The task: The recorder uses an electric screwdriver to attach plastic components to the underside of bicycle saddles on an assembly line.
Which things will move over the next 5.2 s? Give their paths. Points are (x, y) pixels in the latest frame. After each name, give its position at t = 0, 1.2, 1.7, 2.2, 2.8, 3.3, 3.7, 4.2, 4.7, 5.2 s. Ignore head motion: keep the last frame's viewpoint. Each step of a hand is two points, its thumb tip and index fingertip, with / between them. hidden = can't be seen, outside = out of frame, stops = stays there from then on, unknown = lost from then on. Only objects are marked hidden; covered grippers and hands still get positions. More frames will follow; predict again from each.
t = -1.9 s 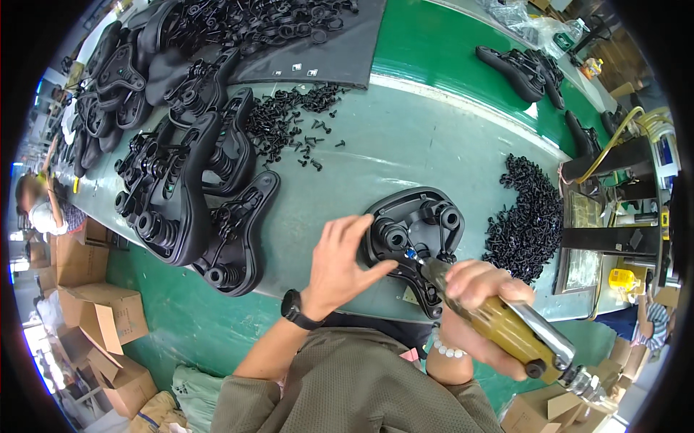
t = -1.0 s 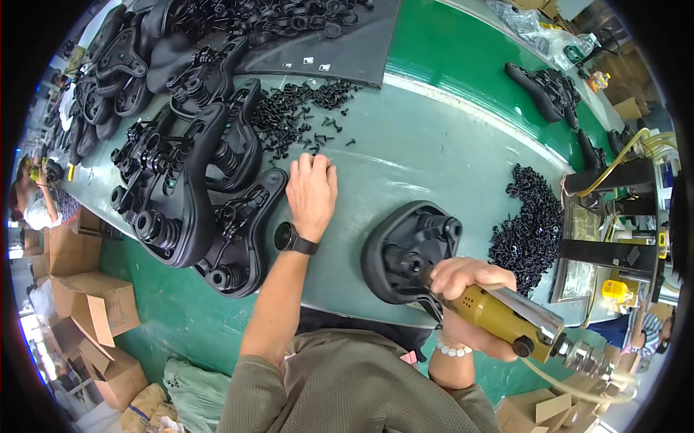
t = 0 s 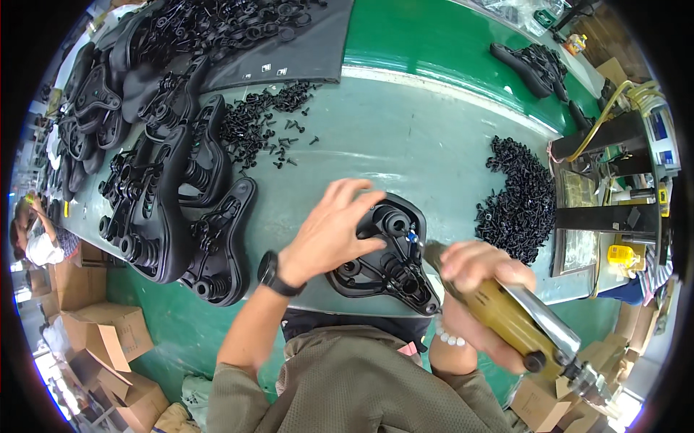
yellow powered screwdriver: (510, 319) (502, 282) (488, 290) (474, 280) (476, 294) (513, 370) (460, 367) (399, 329) (451, 374) (491, 354)
black bicycle saddle: (385, 255) (503, 99) stops
black bicycle saddle: (159, 211) (159, 211) (159, 211) (159, 211) (163, 223) (367, 260) (381, 250) (379, 238) (383, 253) (383, 253)
small black screw: hidden hidden hidden (363, 269) (338, 301) hidden hidden hidden hidden hidden
left hand: (376, 228)/(377, 194) (338, 170)/(335, 166) (377, 264)/(380, 247) (368, 274)/(377, 256) (148, 261)/(142, 260) (326, 238)/(331, 213) (336, 249)/(324, 215) (364, 266)/(352, 237) (305, 178)/(303, 166) (282, 178)/(282, 171)
right hand: (517, 380)/(511, 265) (528, 340)/(499, 236) (531, 336)/(488, 250) (537, 301)/(486, 240) (539, 313)/(485, 253) (572, 398)/(557, 356) (467, 417)/(458, 329) (376, 360)/(361, 279) (464, 428)/(420, 333) (518, 407)/(487, 327)

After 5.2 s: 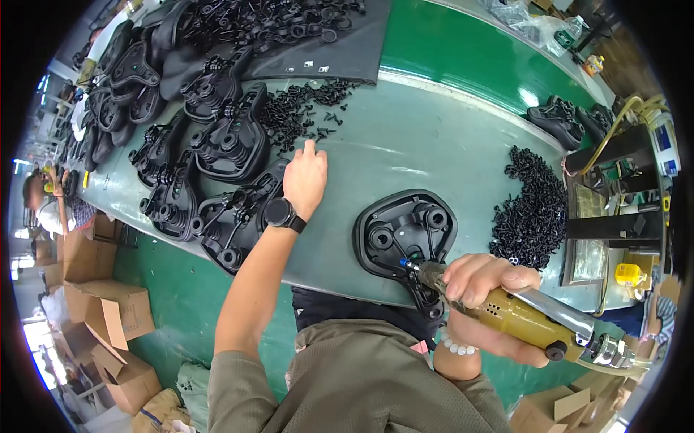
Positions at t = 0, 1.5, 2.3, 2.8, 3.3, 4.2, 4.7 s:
yellow powered screwdriver: (515, 314) (527, 309) (488, 220) (533, 268) (511, 292) (502, 290) (507, 315)
black bicycle saddle: (406, 240) (406, 240) (409, 237) (496, 86) stops
black bicycle saddle: (234, 220) (234, 220) (234, 220) (234, 220) (234, 220) (237, 227) (328, 230)
small black screw: hidden hidden hidden hidden (397, 244) (380, 268) (380, 278)
left hand: (316, 166)/(317, 159) (399, 223)/(401, 180) (422, 236)/(441, 215) (364, 148)/(351, 138) (391, 237)/(393, 225) (211, 260)/(199, 257) (283, 231)/(278, 211)
right hand: (540, 375)/(512, 280) (538, 384)/(552, 276) (496, 260)/(460, 191) (561, 321)/(534, 229) (533, 349)/(509, 258) (550, 330)/(515, 255) (552, 364)/(529, 278)

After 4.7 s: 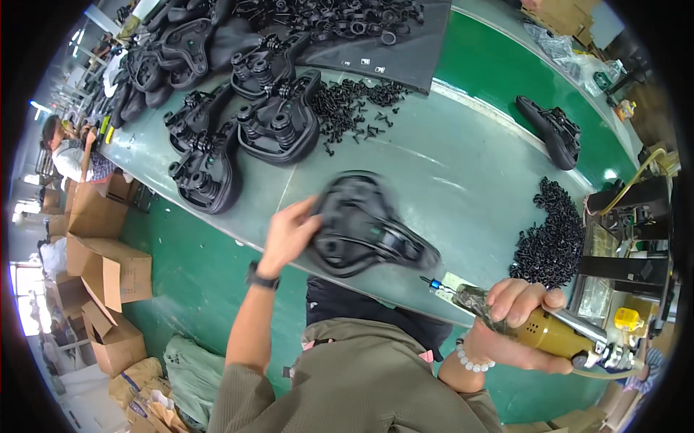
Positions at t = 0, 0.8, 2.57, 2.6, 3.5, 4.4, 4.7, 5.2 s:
yellow powered screwdriver: (534, 327) (446, 298) (518, 276) (513, 266) (543, 289) (526, 298) (517, 287) (523, 290)
black bicycle saddle: (363, 227) (407, 223) (420, 223) (418, 224) (526, 43) stops
small black screw: hidden hidden hidden hidden hidden (435, 255) (426, 260) (404, 272)
left hand: (318, 221)/(315, 200) (394, 258)/(385, 228) (423, 221)/(434, 189) (424, 223)/(439, 193) (414, 125)/(405, 119) (430, 257)/(433, 246) (414, 256)/(423, 258) (257, 156)/(252, 161)
right hand: (564, 377)/(559, 295) (441, 357)/(430, 258) (529, 338)/(526, 237) (519, 322)/(516, 227) (560, 349)/(546, 250) (553, 347)/(534, 264) (552, 323)/(518, 251) (563, 325)/(527, 255)

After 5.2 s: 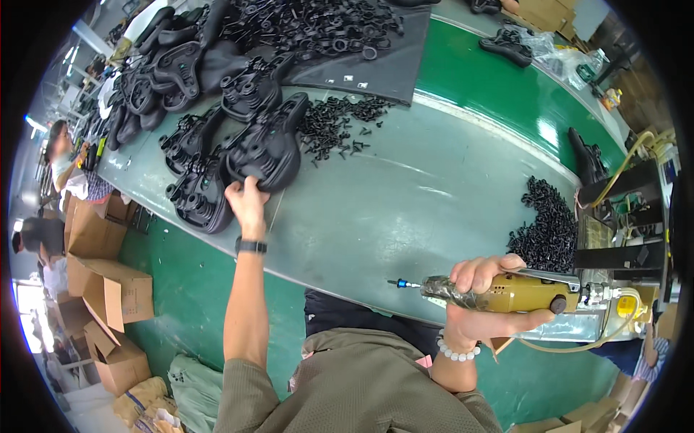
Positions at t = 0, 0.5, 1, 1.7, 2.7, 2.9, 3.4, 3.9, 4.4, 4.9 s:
yellow powered screwdriver: (510, 292) (520, 333) (446, 310) (473, 310) (510, 303) (509, 306) (522, 301) (485, 241) (528, 266) (525, 289)
black bicycle saddle: (267, 148) (405, 252) (411, 237) (412, 245) (412, 245) (412, 245) (422, 248) (417, 243) (476, 42) (476, 42)
left hand: (251, 176)/(247, 180) (382, 221)/(391, 205) (391, 260)/(388, 230) (350, 162)/(341, 156) (395, 275)/(407, 261) (398, 274)/(411, 263) (419, 239)/(435, 207) (427, 242)/(447, 225) (410, 151)/(411, 144) (404, 199)/(411, 200)
right hand: (554, 324)/(511, 257) (559, 381)/(537, 298) (433, 364)/(430, 262) (493, 373)/(468, 268) (544, 360)/(519, 264) (538, 365)/(517, 269) (531, 372)/(529, 259) (470, 257)/(457, 211) (556, 321)/(531, 231) (548, 345)/(540, 254)

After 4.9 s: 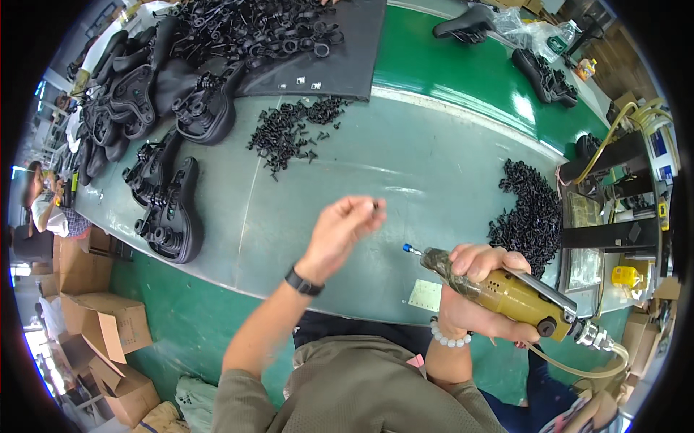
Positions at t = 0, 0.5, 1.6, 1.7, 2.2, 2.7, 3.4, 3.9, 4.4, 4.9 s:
yellow powered screwdriver: (504, 294) (486, 297) (501, 343) (493, 361) (440, 326) (409, 290) (498, 333) (501, 321) (498, 281) (486, 233)
black bicycle saddle: (205, 106) (205, 106) (361, 222) (381, 248) (392, 244) (384, 242) (398, 251) (398, 251) (398, 261) (394, 253)
small black screw: (375, 206) (375, 258) (364, 305) hidden hidden hidden hidden hidden hidden hidden
left hand: (366, 204)/(374, 204) (367, 256)/(381, 258) (320, 197)/(325, 176) (358, 220)/(363, 200) (379, 266)/(370, 235) (366, 256)/(364, 232) (352, 235)/(353, 225) (381, 296)/(392, 284) (411, 244)/(428, 218) (414, 243)/(442, 219)
right hand: (535, 349)/(518, 256) (525, 346)/(493, 260) (552, 385)/(524, 312) (528, 413)/(520, 330) (415, 342)/(429, 284) (383, 328)/(376, 249) (521, 394)/(503, 298) (541, 368)/(508, 286) (490, 319)/(487, 234) (494, 260)/(466, 197)

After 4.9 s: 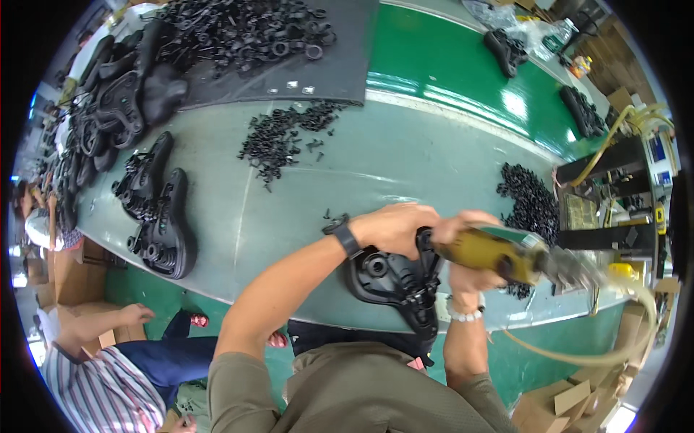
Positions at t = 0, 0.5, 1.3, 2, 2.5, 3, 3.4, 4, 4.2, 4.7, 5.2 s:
yellow powered screwdriver: (488, 251) (508, 289) (470, 337) (465, 340) (459, 329) (463, 321) (460, 306) (452, 302) (455, 297) (499, 336) (471, 384)
black bicycle saddle: (397, 276) (484, 65) stops
black bicycle saddle: (164, 227) (164, 227) (164, 227) (164, 227) (164, 227) (164, 227) (164, 227) (164, 227) (161, 233) (277, 268) (389, 280)
small black screw: hidden hidden (370, 275) (367, 274) (366, 273) (359, 282) (354, 294) (346, 315) (334, 320) (374, 348) hidden
left hand: (413, 254)/(441, 229) (327, 167)/(321, 158) (364, 277)/(367, 278) (364, 280)/(365, 280) (364, 285)/(365, 289) (357, 284)/(362, 277) (366, 287)/(379, 283) (261, 275)/(261, 266) (162, 262)/(157, 269) (224, 278)/(218, 256) (351, 295)/(333, 257)
right hand: (497, 281)/(467, 212) (541, 334)/(505, 252) (491, 388)/(465, 300) (481, 390)/(462, 306) (490, 376)/(464, 291) (504, 364)/(469, 285) (517, 329)/(465, 265) (510, 309)/(454, 271) (508, 302)/(447, 266) (553, 348)/(511, 311) (489, 426)/(485, 351)

